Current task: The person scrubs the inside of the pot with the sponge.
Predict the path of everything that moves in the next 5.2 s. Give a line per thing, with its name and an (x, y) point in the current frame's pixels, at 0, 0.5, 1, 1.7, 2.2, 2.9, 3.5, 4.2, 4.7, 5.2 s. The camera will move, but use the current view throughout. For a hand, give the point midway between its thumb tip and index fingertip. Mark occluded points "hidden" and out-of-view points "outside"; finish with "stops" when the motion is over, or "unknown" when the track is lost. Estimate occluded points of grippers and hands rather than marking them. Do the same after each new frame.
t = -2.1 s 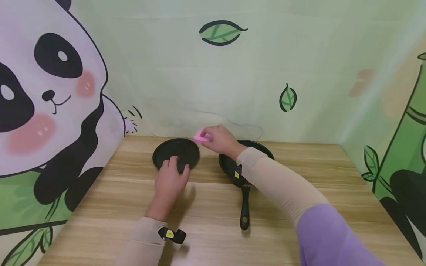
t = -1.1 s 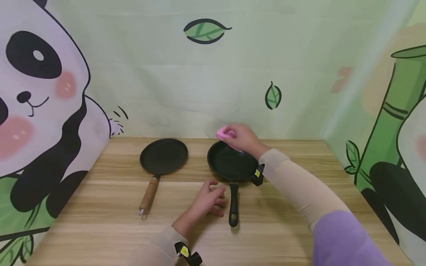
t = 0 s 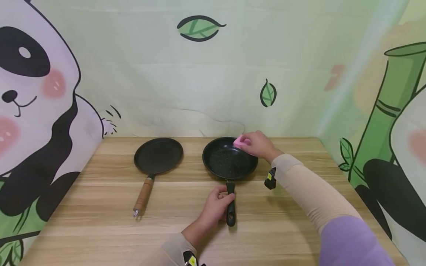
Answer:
pink sponge: (239, 142) (244, 150) (247, 153) (245, 172) (248, 159) (247, 170) (238, 173) (216, 166) (212, 161) (232, 171)
left hand: (228, 187) (229, 186) (228, 184) (227, 186) (227, 186) (227, 185) (225, 185) (221, 183) (217, 182) (215, 181)
right hand: (235, 143) (241, 151) (243, 155) (242, 168) (244, 159) (243, 164) (235, 169) (215, 163) (209, 160) (223, 167)

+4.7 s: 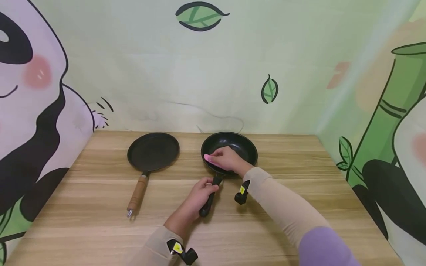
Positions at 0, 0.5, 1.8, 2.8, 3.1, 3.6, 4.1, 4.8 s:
pink sponge: (210, 159) (231, 169) (239, 169) hidden hidden (241, 146) (233, 141) hidden
right hand: (207, 157) (221, 165) (230, 165) (242, 157) (241, 153) (238, 147) (231, 143) (241, 150)

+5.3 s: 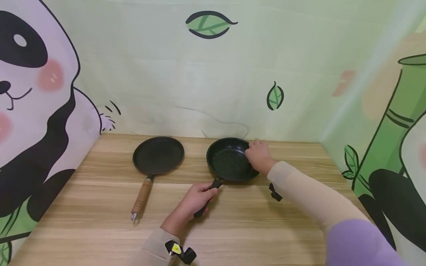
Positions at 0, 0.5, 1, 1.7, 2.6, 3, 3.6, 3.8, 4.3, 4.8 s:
pink sponge: hidden (239, 147) (233, 144) (224, 145) (234, 145) (248, 157) (253, 170) (252, 171) (242, 173) (231, 173)
right hand: (245, 156) (237, 148) (230, 146) (221, 148) (233, 146) (243, 153) (248, 165) (245, 168) (231, 170) (220, 167)

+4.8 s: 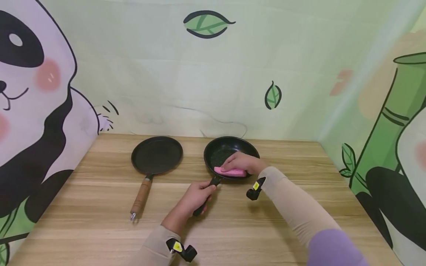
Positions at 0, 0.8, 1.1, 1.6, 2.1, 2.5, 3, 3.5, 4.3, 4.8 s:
pink sponge: (230, 172) (212, 157) (213, 153) (220, 147) (220, 148) (214, 156) (225, 169) (240, 172) (215, 167) (211, 156)
right hand: (218, 167) (207, 152) (209, 147) (217, 141) (215, 142) (208, 148) (214, 164) (227, 169) (212, 166) (208, 156)

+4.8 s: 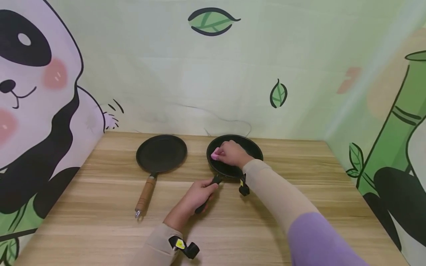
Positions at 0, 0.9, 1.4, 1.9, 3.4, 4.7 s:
pink sponge: (216, 154) (223, 165) (228, 169) (218, 161) (231, 170) (218, 151)
right hand: (212, 155) (221, 165) (226, 169) (215, 162) (228, 170) (215, 151)

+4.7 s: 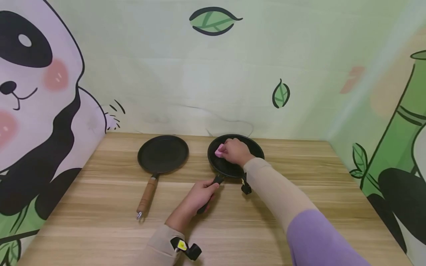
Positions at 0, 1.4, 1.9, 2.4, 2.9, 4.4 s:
pink sponge: (220, 151) (219, 154) (220, 154) (228, 149) (236, 150) (224, 150)
right hand: (217, 152) (216, 154) (217, 155) (225, 149) (231, 151) (223, 150)

